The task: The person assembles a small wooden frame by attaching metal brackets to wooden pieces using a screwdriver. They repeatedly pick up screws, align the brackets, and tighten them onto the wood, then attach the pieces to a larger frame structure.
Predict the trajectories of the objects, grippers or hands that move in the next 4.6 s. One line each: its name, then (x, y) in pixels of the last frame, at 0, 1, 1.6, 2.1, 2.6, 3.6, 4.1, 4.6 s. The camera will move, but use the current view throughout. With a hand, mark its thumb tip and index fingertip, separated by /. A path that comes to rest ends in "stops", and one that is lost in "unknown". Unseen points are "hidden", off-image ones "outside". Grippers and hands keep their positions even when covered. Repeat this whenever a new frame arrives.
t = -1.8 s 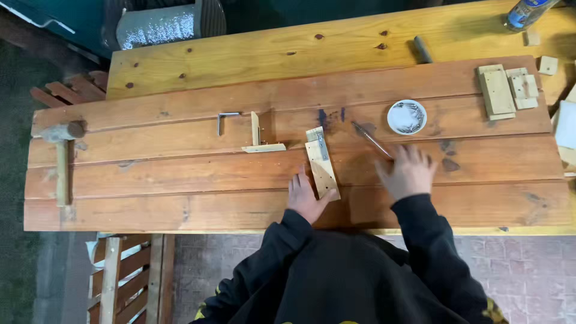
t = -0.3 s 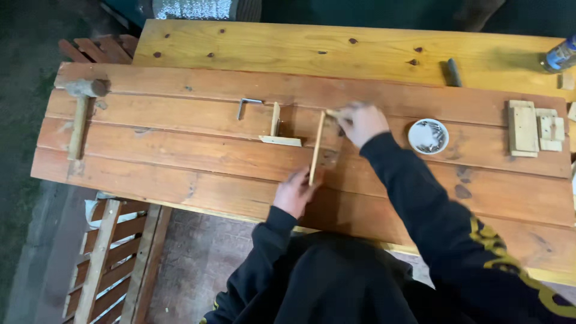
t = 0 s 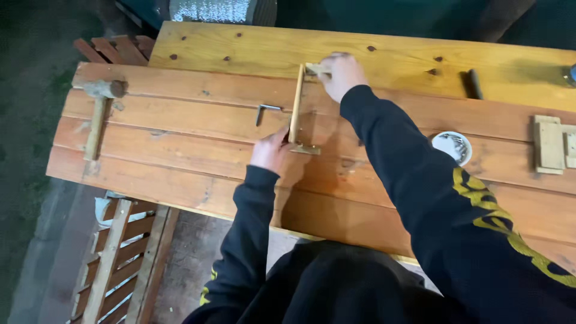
left hand: (293, 144)/(290, 125) (290, 129)/(290, 124) (291, 133)/(290, 125) (289, 132)/(288, 128) (290, 134)/(289, 126) (291, 137)/(289, 125) (290, 134)/(289, 118) (285, 128)/(286, 117)
right hand: (323, 74)/(321, 71) (311, 86)/(313, 80) (313, 87)/(313, 83) (313, 91)/(313, 79) (324, 94)/(319, 81) (321, 90)/(319, 85) (323, 89)/(318, 82) (325, 91)/(325, 77)

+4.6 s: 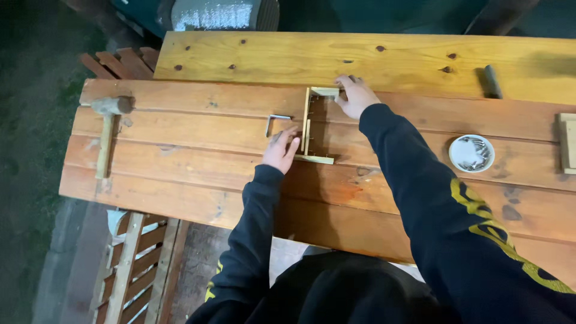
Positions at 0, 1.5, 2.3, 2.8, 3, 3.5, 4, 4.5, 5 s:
small flat wooden plank: (571, 143) (521, 165) (375, 195) hidden hidden hidden (387, 192) stops
metal L-bracket: (272, 118) (272, 118) (272, 118) (272, 118) (262, 125) (262, 125) (308, 167) (380, 200) (380, 199)
left hand: (297, 139)/(298, 127) (493, 170)/(540, 140) (361, 204)/(361, 180) (264, 146)/(258, 142) (262, 141)/(256, 135) (258, 140)/(254, 138) (306, 170)/(305, 162) (365, 201)/(370, 193) (366, 198)/(365, 189)
right hand: (337, 97)/(336, 84) (521, 194)/(559, 194) (391, 207)/(398, 190) (279, 129)/(272, 121) (271, 125)/(271, 121) (274, 122)/(275, 123) (313, 164)/(313, 160) (389, 206)/(391, 197) (389, 207)/(392, 199)

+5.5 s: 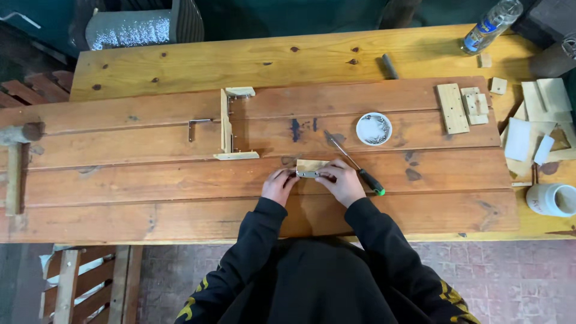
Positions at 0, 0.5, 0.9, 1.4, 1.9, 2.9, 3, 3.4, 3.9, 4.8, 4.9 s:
screwdriver with green and black handle: (359, 168) (359, 168) (359, 168) (359, 168) (359, 168) (359, 168) (359, 168) (348, 156) (394, 164) (329, 163) (326, 160)
left hand: (299, 177)/(295, 172) (317, 192)/(307, 182) (321, 187)/(315, 175) (318, 184)/(315, 175) (317, 182)/(313, 176) (317, 179)/(317, 172) (313, 177)/(312, 168) (318, 174)/(317, 171) (315, 176)/(315, 176) stops
right hand: (317, 178)/(317, 172) (319, 178)/(318, 172) (320, 177)/(321, 170) (381, 123)/(382, 123) (345, 146)/(348, 144) (315, 174)/(316, 171) (316, 173)/(317, 170) (341, 167)/(344, 165) (385, 165)/(396, 160) (330, 162)/(336, 139) (332, 159)/(323, 139)

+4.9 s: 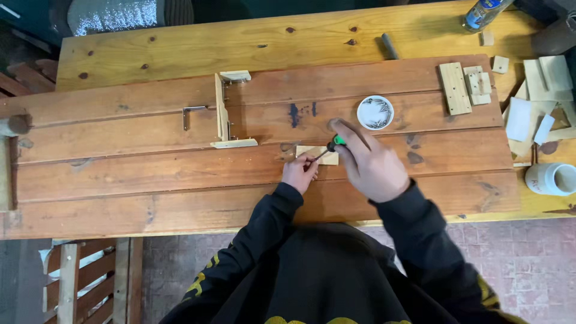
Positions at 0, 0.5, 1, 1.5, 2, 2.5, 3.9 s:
metal L-bracket: hidden hidden hidden hidden (304, 148) (307, 145) (317, 147)
right hand: (336, 145)/(327, 124) (318, 132)/(340, 125) (316, 141)/(332, 128) (322, 139)/(350, 128) (342, 155)/(333, 145) (339, 150)/(342, 141) (348, 149)/(348, 151)

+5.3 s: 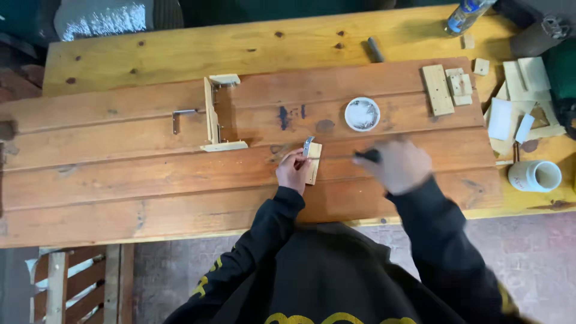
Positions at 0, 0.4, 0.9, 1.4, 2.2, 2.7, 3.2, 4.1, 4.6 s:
screwdriver with green and black handle: (358, 156) (378, 165) (379, 164) (379, 164) (379, 164) (379, 164) (379, 164) (368, 149) (310, 127)
left hand: (309, 160)/(305, 160) (314, 161)/(293, 148) (321, 183)/(291, 131) (318, 184)/(294, 134) (314, 179)/(295, 136) (312, 181)/(293, 135) (298, 147)/(297, 142) stops
right hand: (358, 158)/(369, 155) (371, 169)/(377, 166) (368, 123)/(368, 124) (372, 123)/(370, 124) (305, 145)/(302, 141) (299, 145)/(301, 142) (299, 144)/(300, 144) (368, 158)/(383, 144) (307, 130)/(317, 119)

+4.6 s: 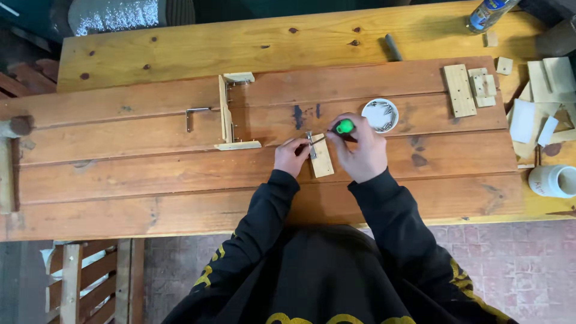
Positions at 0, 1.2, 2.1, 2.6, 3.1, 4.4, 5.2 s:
screwdriver with green and black handle: (335, 132) (320, 129) (318, 123) (319, 121) (318, 131) (313, 136) (319, 130)
right hand: (325, 132)/(337, 121) (307, 114)/(335, 109) (322, 131)/(311, 116) (316, 128)/(321, 107) (311, 121)/(336, 119) (326, 117)/(338, 131) (325, 130)/(331, 121)

